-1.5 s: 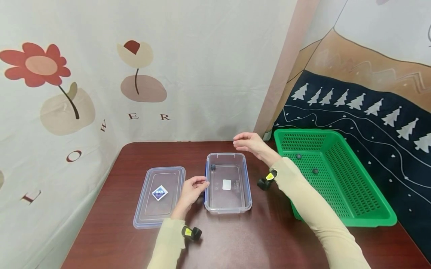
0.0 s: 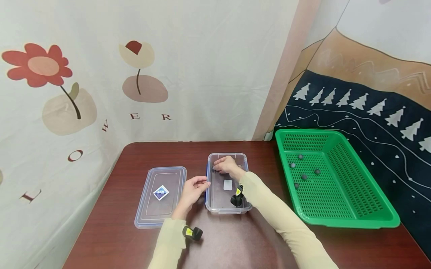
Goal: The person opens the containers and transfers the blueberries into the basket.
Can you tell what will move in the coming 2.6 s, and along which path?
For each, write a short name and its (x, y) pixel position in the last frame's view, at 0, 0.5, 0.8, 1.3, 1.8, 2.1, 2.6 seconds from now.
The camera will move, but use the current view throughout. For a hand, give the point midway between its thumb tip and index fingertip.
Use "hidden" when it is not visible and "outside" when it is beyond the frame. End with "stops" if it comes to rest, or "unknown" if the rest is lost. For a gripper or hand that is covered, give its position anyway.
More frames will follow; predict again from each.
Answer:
dark blueberry: (215, 167) (213, 170) (216, 167) (231, 152) (261, 143) hidden hidden
right hand: (207, 167) (206, 171) (209, 167) (224, 151) (256, 141) (274, 143) (294, 152)

